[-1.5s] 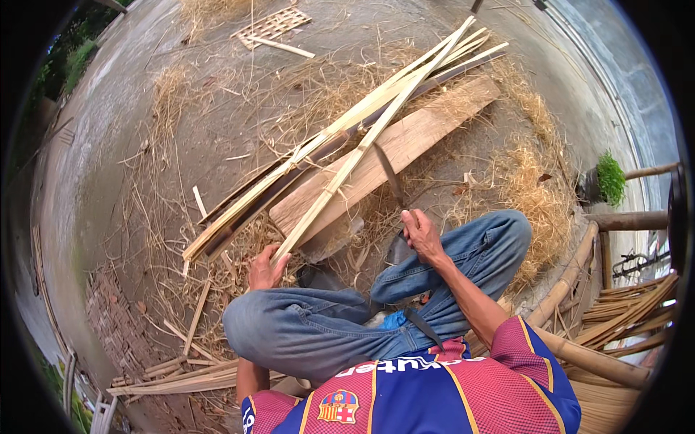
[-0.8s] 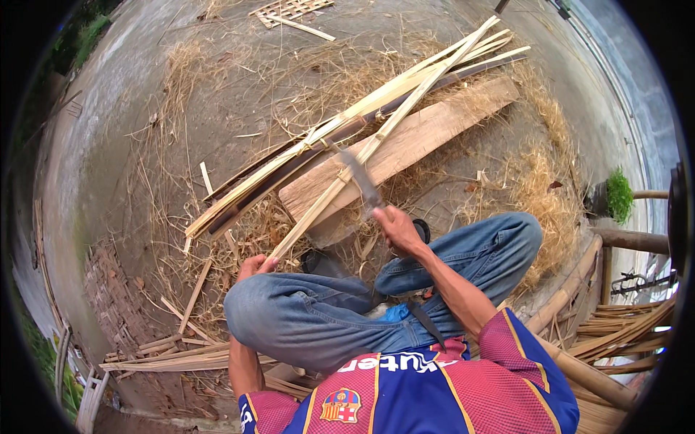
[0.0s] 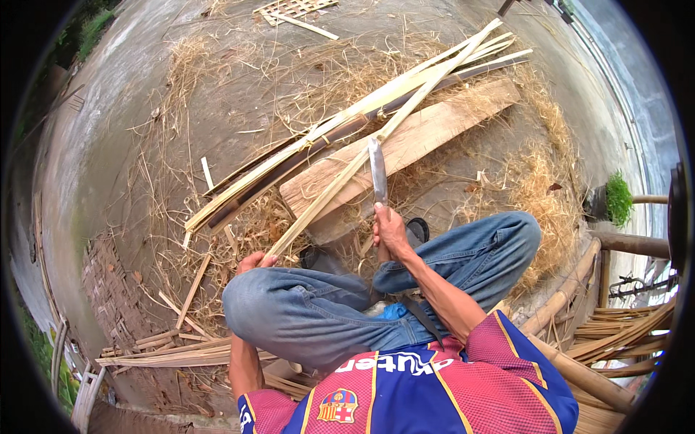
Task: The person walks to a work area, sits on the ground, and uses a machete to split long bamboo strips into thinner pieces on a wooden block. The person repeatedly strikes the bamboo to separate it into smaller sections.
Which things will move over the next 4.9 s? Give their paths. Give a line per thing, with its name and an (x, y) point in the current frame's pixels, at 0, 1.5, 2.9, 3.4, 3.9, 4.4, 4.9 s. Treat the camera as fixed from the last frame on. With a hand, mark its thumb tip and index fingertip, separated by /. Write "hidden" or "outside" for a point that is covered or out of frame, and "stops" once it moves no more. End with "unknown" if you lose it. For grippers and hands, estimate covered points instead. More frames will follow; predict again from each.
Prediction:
machete: (380, 190) (439, 162) (401, 155) (370, 209) (376, 201) (397, 163) (450, 128)
long bamboo strip: (379, 140) (363, 104) hidden hidden hidden hidden hidden
long bamboo strip: hidden hidden (403, 147) (406, 135) (398, 146) (392, 152) (383, 159)
bundle of long bamboo strips: (339, 126) (343, 107) (348, 99) stops
left hand: (275, 258)/(270, 267) (245, 202)/(239, 195) (285, 256)/(287, 273) (294, 243)/(293, 262) (270, 271)/(270, 285) (232, 301)/(233, 313) (217, 316)/(216, 331)
right hand: (375, 208)/(373, 222) (437, 186)/(438, 182) (404, 181)/(413, 194) (390, 218)/(409, 222) (397, 212)/(417, 214) (409, 185)/(426, 194) (447, 149)/(455, 167)

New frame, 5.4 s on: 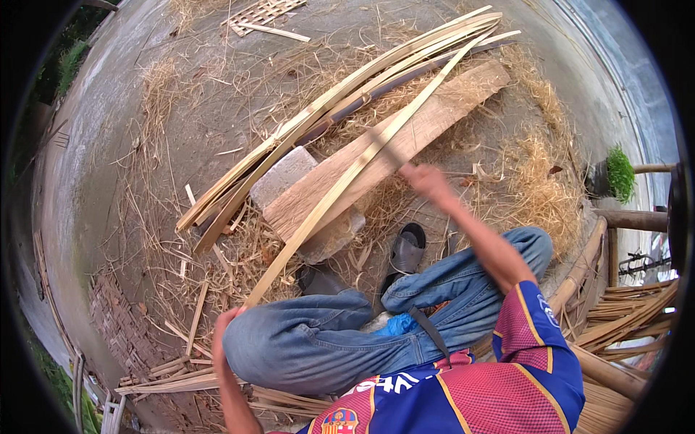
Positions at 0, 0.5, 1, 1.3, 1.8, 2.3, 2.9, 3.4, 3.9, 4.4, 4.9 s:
machete: (391, 154) (383, 173) (410, 152) (377, 188) (401, 147) (437, 113) (433, 114) (459, 56) (419, 146) (385, 168) (338, 234)
long bamboo strip: (363, 159) (379, 145) (373, 156) (369, 160) (368, 159) (360, 165) (345, 151) (343, 146) (390, 145) (388, 147) (380, 149)
left hand: (239, 309)/(247, 318) (280, 277)/(275, 288) (258, 316)/(256, 318) (237, 330)/(237, 326) (235, 337)/(238, 330) (234, 339)/(237, 337) (178, 317)/(190, 339) (199, 332)/(211, 346) (291, 262)/(285, 277) (286, 274)/(284, 285) (287, 268)/(285, 285)
right hand: (403, 167)/(415, 185) (396, 194)/(412, 208) (418, 165)/(434, 182) (398, 199)/(416, 207) (413, 165)/(430, 180) (437, 130)/(446, 152) (436, 116)/(440, 141) (471, 25)/(448, 50) (426, 165)/(439, 184) (397, 197)/(415, 208) (360, 245)/(382, 249)

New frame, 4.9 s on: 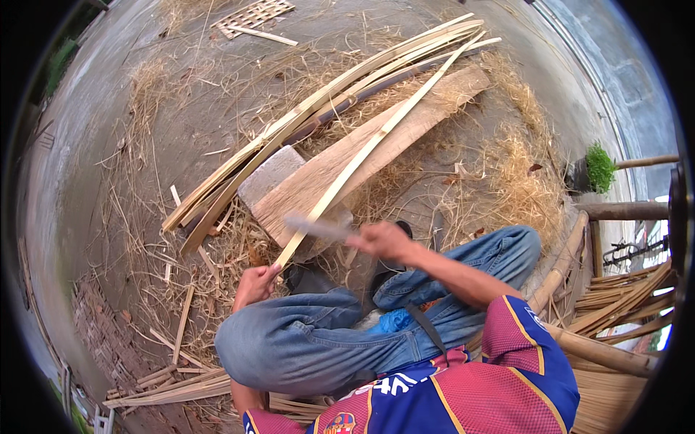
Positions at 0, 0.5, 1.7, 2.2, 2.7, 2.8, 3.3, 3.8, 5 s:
machete: (328, 231) (356, 195) (446, 133) (389, 170) (316, 220) (333, 197) (310, 221) (313, 221) (328, 200)
long bamboo strip: (369, 146) (370, 144) (362, 155) (360, 150) (364, 145) (365, 142) (359, 144) (354, 146) (353, 143)
left hand: (277, 265)/(275, 283) (281, 259)/(278, 278) (259, 289)/(258, 301) (256, 174)/(245, 182) (359, 157)/(346, 156) (360, 153)/(353, 152) (362, 148)/(356, 150) (361, 146)/(357, 149) (368, 143)/(357, 140)
right hand: (350, 240)/(372, 246) (374, 215)/(391, 224) (439, 142)/(439, 164) (338, 269)/(343, 266) (335, 265)/(335, 263) (342, 241)/(343, 238) (324, 264)/(323, 257) (325, 268)/(327, 253) (326, 257)/(329, 250)

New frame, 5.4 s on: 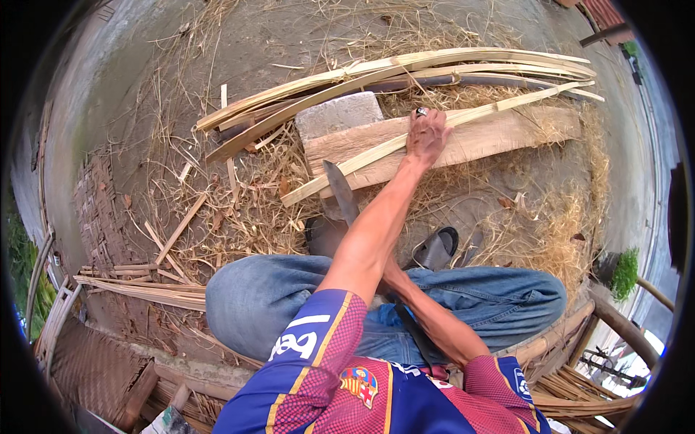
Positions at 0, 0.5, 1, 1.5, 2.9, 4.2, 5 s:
machete: (344, 197) (318, 218) (359, 194) (319, 214) (333, 200) (352, 191) (302, 223)
left hand: (453, 130)/(443, 121) (451, 129)/(440, 121) (450, 127)/(443, 117) (452, 129)/(443, 120) (452, 120)/(443, 121) (455, 135)/(442, 139) (457, 130)/(443, 135)
right hand: (355, 239)/(369, 213) (337, 265)/(342, 229) (349, 240)/(356, 218) (337, 242)/(333, 236) (340, 249)/(348, 220) (354, 238)/(366, 214) (333, 257)/(337, 242)

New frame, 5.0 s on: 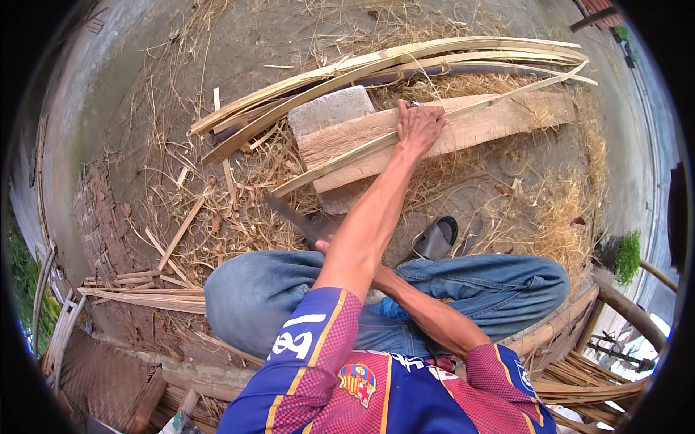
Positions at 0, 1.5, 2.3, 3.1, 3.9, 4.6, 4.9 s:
machete: (299, 221) (306, 215) (386, 149) (314, 228) (354, 177) (332, 192) (357, 176)
left hand: (449, 121)/(436, 127) (448, 125)/(437, 125) (447, 116)/(442, 107) (448, 117)/(442, 109) (432, 108)/(440, 111) stops
right hand: (331, 253)/(335, 238) (321, 256)/(325, 246) (364, 224)/(363, 222) (333, 264)/(330, 242) (366, 215)/(367, 212) (348, 235)/(357, 209) (343, 244)/(349, 219)

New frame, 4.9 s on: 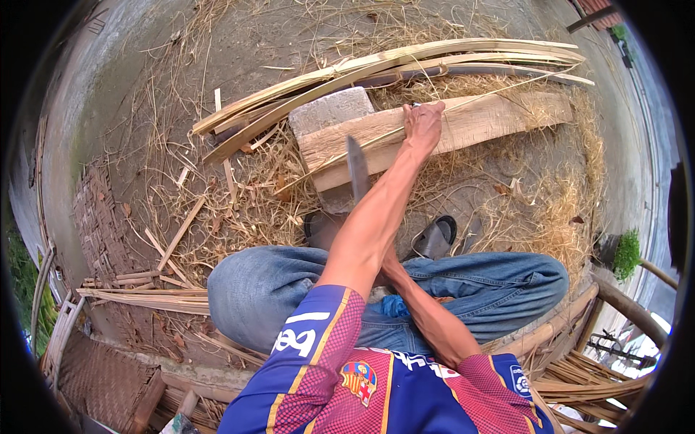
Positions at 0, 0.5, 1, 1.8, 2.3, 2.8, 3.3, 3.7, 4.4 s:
machete: (358, 174) (366, 184) (458, 141) (443, 156) (453, 147) (462, 139) (391, 182) (474, 144) (383, 179)
long bamboo strip: (431, 114) (441, 121) (441, 119) (456, 123) (446, 127) (448, 132) (451, 127) (448, 128) (449, 119)
left hand: (435, 111)/(441, 113) (448, 132)/(442, 115) (324, 149)/(293, 160) (312, 190)/(298, 211) (263, 218)/(255, 240) (271, 230)/(266, 251) (321, 209)/(309, 224) (300, 221)/(291, 237) (318, 209)/(315, 192)
right hand: (344, 241)/(351, 216) (376, 227)/(378, 227) (458, 170)/(469, 171) (441, 187)/(453, 201) (448, 181)/(460, 194) (467, 161)/(467, 184) (419, 192)/(433, 203) (450, 174)/(457, 193) (399, 201)/(413, 211)

